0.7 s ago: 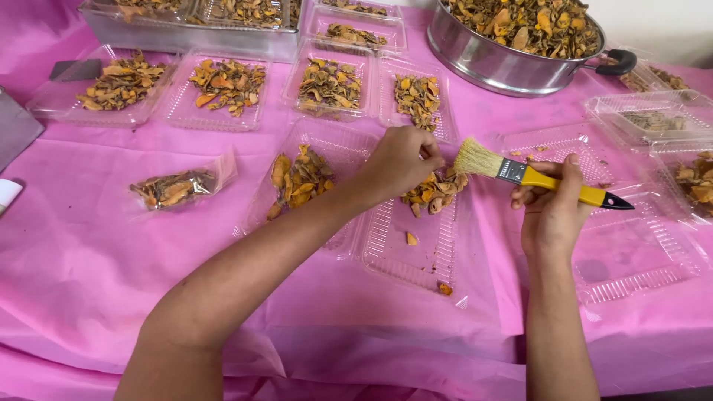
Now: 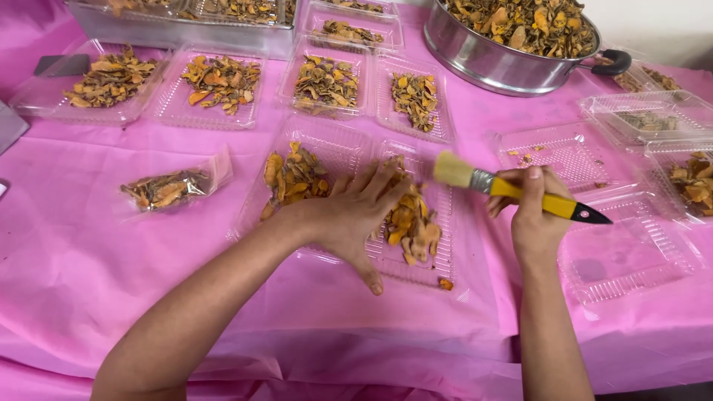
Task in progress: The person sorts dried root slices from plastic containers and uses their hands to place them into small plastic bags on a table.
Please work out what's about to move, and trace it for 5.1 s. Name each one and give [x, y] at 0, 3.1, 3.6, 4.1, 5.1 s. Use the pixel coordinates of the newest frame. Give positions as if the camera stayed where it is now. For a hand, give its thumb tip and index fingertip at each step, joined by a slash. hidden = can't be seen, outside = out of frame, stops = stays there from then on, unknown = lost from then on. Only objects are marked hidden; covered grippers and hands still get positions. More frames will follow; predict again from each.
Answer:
yellow-handled paintbrush: [519, 192] [452, 201] stops
handful of dried root slices: [408, 217] [369, 207] stops
left hand: [378, 298]/[409, 179] outside unknown
right hand: [528, 168]/[494, 183] [500, 200]/[476, 194] [498, 201]/[478, 200] [501, 198]/[479, 195] [365, 128]/[364, 76]

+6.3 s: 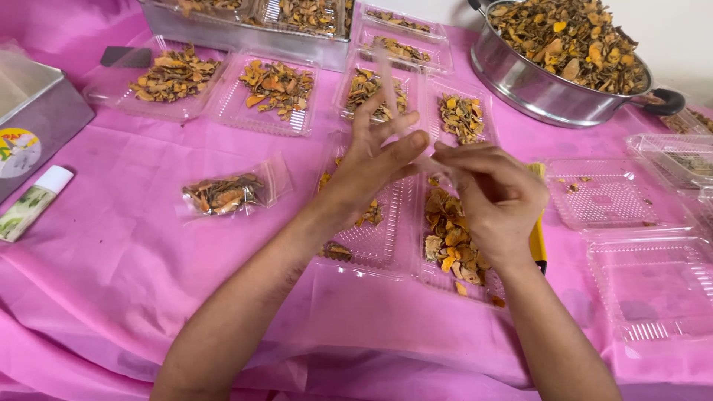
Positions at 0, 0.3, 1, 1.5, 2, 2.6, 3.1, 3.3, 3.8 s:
small clear plastic bag: [399, 111] [389, 124] [420, 119] [448, 115] [449, 132] [436, 142] [431, 173] [425, 174] [287, 54]
left hand: [430, 131]/[392, 92] [426, 155]/[382, 97] [448, 188]/[423, 101] [455, 190]/[448, 111] [469, 200]/[460, 129] [462, 202]/[416, 114] [444, 166]/[386, 87] [430, 149]/[412, 116] [329, 80]/[217, 2]
right hand: [453, 167]/[448, 157] [442, 187]/[451, 180] [458, 185]/[474, 197] [447, 193]/[464, 189] [446, 174]/[447, 171] [455, 176]/[455, 141] [447, 186]/[446, 176] [451, 185]/[447, 168] [457, 201]/[437, 172]

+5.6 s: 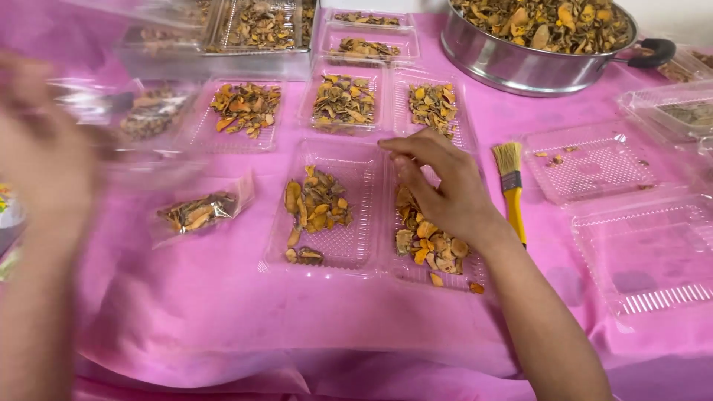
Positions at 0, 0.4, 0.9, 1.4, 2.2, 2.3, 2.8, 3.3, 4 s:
small clear plastic bag: [123, 125] [401, 110] [388, 101] [384, 106] [376, 128] [382, 125] [349, 154] [379, 75] [365, 90]
left hand: [27, 71]/[44, 79] [362, 107]/[375, 69] [345, 99]/[364, 71] [339, 104]/[348, 78] [353, 112]/[374, 80] [379, 147]/[383, 67] [420, 171]/[396, 105] [337, 106]/[281, 46] [321, 109]/[289, 62]
right hand: [399, 163]/[383, 147] [450, 116]/[495, 55] [441, 114]/[461, 77] [433, 119]/[448, 84] [427, 130]/[416, 125] [435, 128]/[423, 120] [406, 166]/[389, 153] [470, 114]/[452, 124] [466, 114]/[447, 140]

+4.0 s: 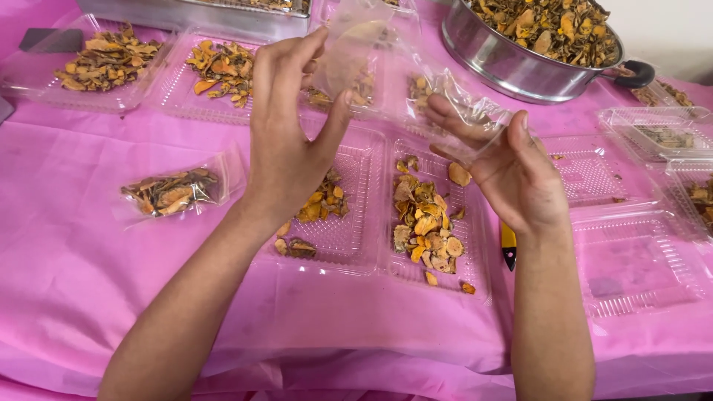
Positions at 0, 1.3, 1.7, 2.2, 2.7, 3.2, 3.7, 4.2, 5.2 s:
small clear plastic bag: [407, 78] [399, 82] [406, 78] [406, 86] [409, 84] [404, 74] [404, 74] [404, 79] [407, 116]
left hand: [345, 93]/[320, 32] [331, 94]/[324, 53] [340, 102]/[326, 61] [342, 115]/[321, 61] [331, 114]/[314, 66] [339, 121]/[315, 62] [337, 122]/[314, 65] [328, 118]/[315, 69] [338, 116]/[333, 100]
right hand: [517, 120]/[495, 146] [508, 129]/[464, 133] [500, 137]/[459, 128] [491, 142]/[460, 146] [493, 143]/[459, 132] [495, 144]/[460, 134] [488, 145]/[461, 135] [486, 147]/[457, 136] [478, 141]/[442, 147]

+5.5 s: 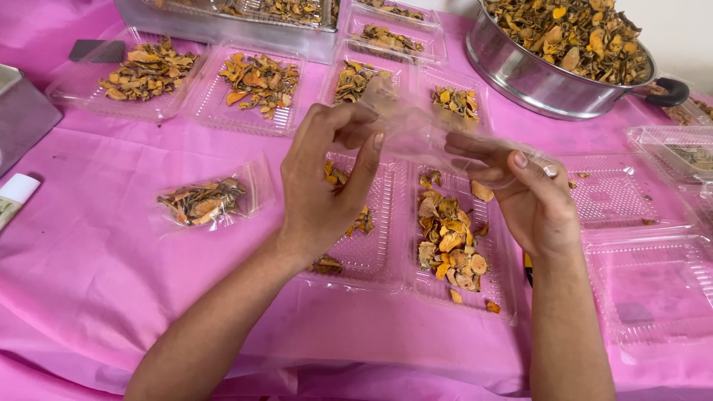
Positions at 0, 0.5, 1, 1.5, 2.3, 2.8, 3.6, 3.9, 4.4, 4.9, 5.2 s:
small clear plastic bag: [440, 136] [447, 152] [445, 140] [458, 146] [453, 156] [453, 156] [451, 160] [464, 156] [457, 176] [446, 170] [443, 153]
left hand: [374, 136]/[371, 121] [380, 155]/[379, 138] [371, 145]/[349, 90] [380, 146]/[363, 120] [376, 150]/[375, 135] [376, 145]/[383, 134] [384, 151]/[393, 175] [344, 135]/[365, 139] [361, 155]/[368, 159] [346, 129]/[344, 133] [359, 132]/[350, 122]
right hand: [511, 160]/[473, 161] [510, 169]/[491, 169] [513, 162]/[484, 156] [515, 163]/[489, 160] [500, 169]/[481, 178] [497, 171]/[487, 179] [488, 173]/[479, 176] [510, 169]/[506, 159] [502, 192]/[499, 198] [514, 185]/[503, 205] [514, 179]/[497, 172]

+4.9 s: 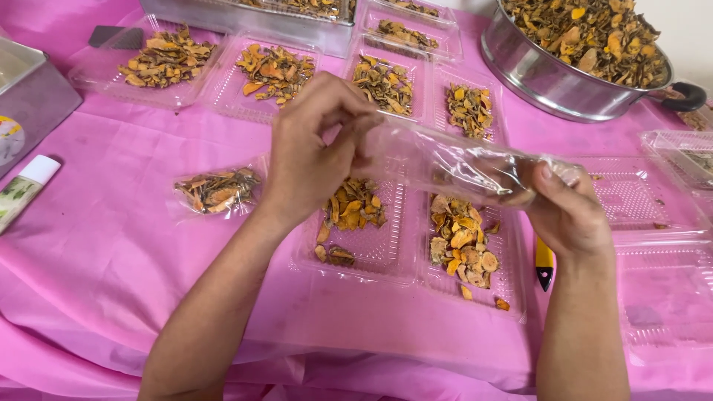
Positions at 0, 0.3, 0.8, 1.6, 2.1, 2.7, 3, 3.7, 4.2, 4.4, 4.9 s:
small clear plastic bag: [468, 162] [466, 144] [474, 138] [470, 103] [459, 106] [390, 158] [376, 150] [356, 173] [358, 189] [365, 191] [367, 198]
handful of dried root slices: [459, 227] [459, 227] [459, 227] [459, 227] [459, 227] [459, 227] [459, 227] [469, 205] [473, 195] [467, 207] [446, 208]
left hand: [370, 117]/[368, 121] [384, 121]/[375, 109] [385, 138]/[381, 136] [367, 122]/[373, 106] [358, 133]/[364, 118] [455, 182]/[489, 150] [426, 172]/[464, 144] [395, 213]/[427, 151] [422, 239]/[432, 156] [427, 242]/[436, 165] [433, 248]/[441, 170]
right hand: [536, 179]/[523, 199] [536, 172]/[519, 165] [541, 163]/[543, 183] [527, 170]/[516, 157] [534, 155]/[514, 160] [492, 226]/[495, 189] [512, 188]/[475, 194] [473, 224]/[454, 191] [475, 218]/[468, 178] [465, 230]/[452, 197] [474, 223]/[446, 189]

